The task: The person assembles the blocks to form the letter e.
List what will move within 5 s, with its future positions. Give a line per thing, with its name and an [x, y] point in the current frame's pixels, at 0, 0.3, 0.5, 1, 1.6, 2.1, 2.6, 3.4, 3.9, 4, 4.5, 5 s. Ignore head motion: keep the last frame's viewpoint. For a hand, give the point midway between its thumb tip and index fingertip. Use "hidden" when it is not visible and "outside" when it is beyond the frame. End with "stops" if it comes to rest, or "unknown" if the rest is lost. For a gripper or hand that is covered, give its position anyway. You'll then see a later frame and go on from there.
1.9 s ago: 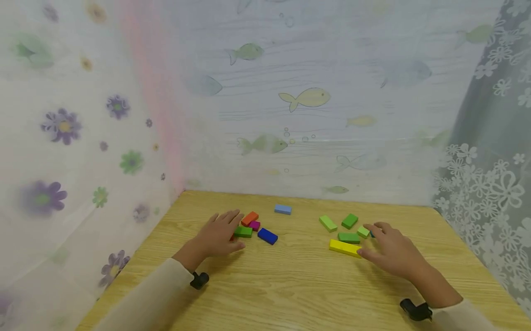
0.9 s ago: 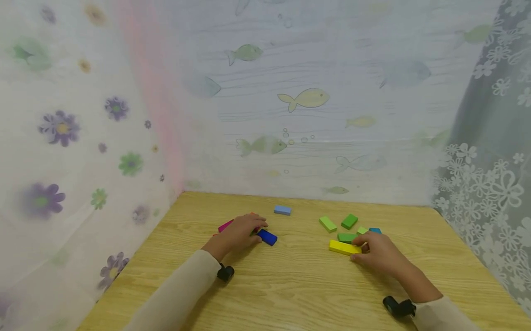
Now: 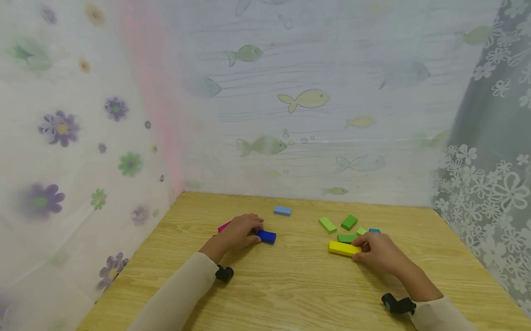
dark blue block: [266, 237] [265, 236] [265, 237] [267, 242] [270, 250] [273, 257] [275, 261] [279, 259] stops
long yellow block: [345, 249] [342, 247] [339, 246] [330, 248] [320, 253] [309, 262] stops
left hand: [260, 235] [258, 237] [258, 238] [259, 244] [262, 252] [264, 259] [266, 261] [271, 260] stops
right hand: [348, 252] [346, 250] [343, 250] [334, 251] [323, 256] [313, 263] [310, 264] stops

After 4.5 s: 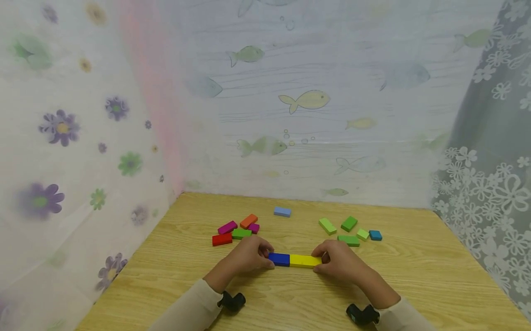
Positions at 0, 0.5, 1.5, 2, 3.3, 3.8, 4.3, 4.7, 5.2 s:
green block: [348, 240] [348, 240] [348, 240] [348, 240] [349, 242] [350, 241] [350, 242] [347, 242] [338, 241]
right hand: [308, 263] [308, 264] [319, 248] [337, 237] [348, 242] [347, 243] [348, 243] [345, 245] [335, 246]

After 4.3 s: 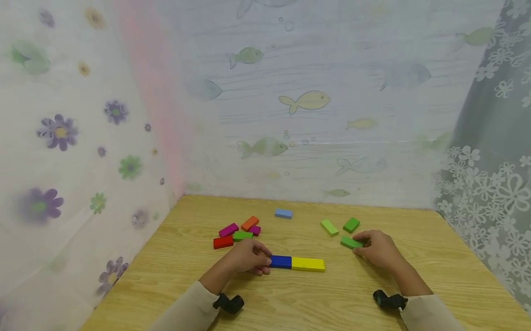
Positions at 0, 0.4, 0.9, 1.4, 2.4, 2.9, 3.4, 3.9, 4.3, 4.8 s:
green block: [352, 244] [349, 245] [339, 243] [327, 248] [322, 251] stops
right hand: [350, 245] [347, 247] [337, 248] [325, 251] [322, 253] stops

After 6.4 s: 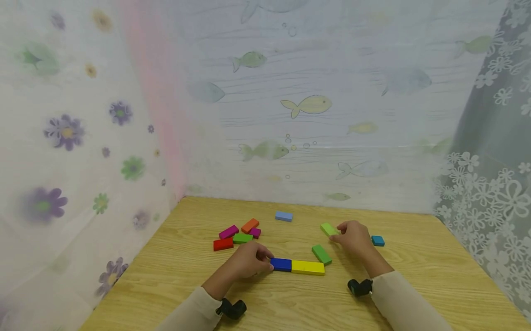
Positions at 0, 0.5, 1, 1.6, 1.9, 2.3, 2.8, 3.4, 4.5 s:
long lime green block: [329, 230] [330, 230] [330, 230] [323, 228] [317, 228] [311, 232] [307, 237] stops
right hand: [330, 233] [330, 236] [331, 235] [324, 232] [318, 232] [313, 234] [308, 238] [307, 242] [308, 243]

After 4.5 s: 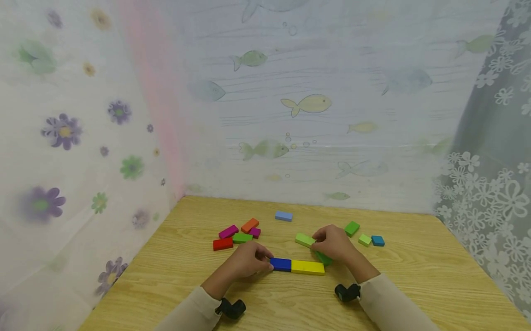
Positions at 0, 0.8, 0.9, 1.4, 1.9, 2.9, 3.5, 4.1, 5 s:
green block: [352, 228] [352, 228] [352, 228] [352, 228] [352, 228] [352, 228] [352, 228] [352, 228] [341, 224]
right hand: [307, 243] [308, 244] [308, 244] [308, 244] [308, 244] [324, 230] [341, 220] [347, 226] [337, 222]

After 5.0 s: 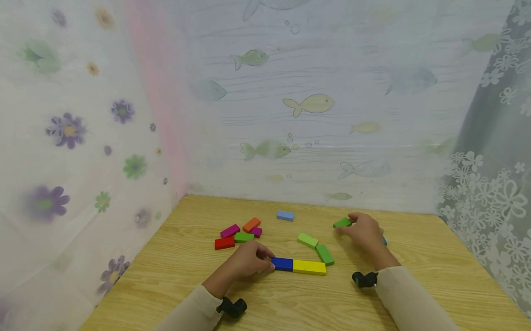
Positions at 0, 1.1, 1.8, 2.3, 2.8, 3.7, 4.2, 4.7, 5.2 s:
green block: [343, 223] [305, 223] [287, 236] stops
right hand: [339, 222] [301, 221] [281, 236] [281, 236] [291, 232] [287, 236] stops

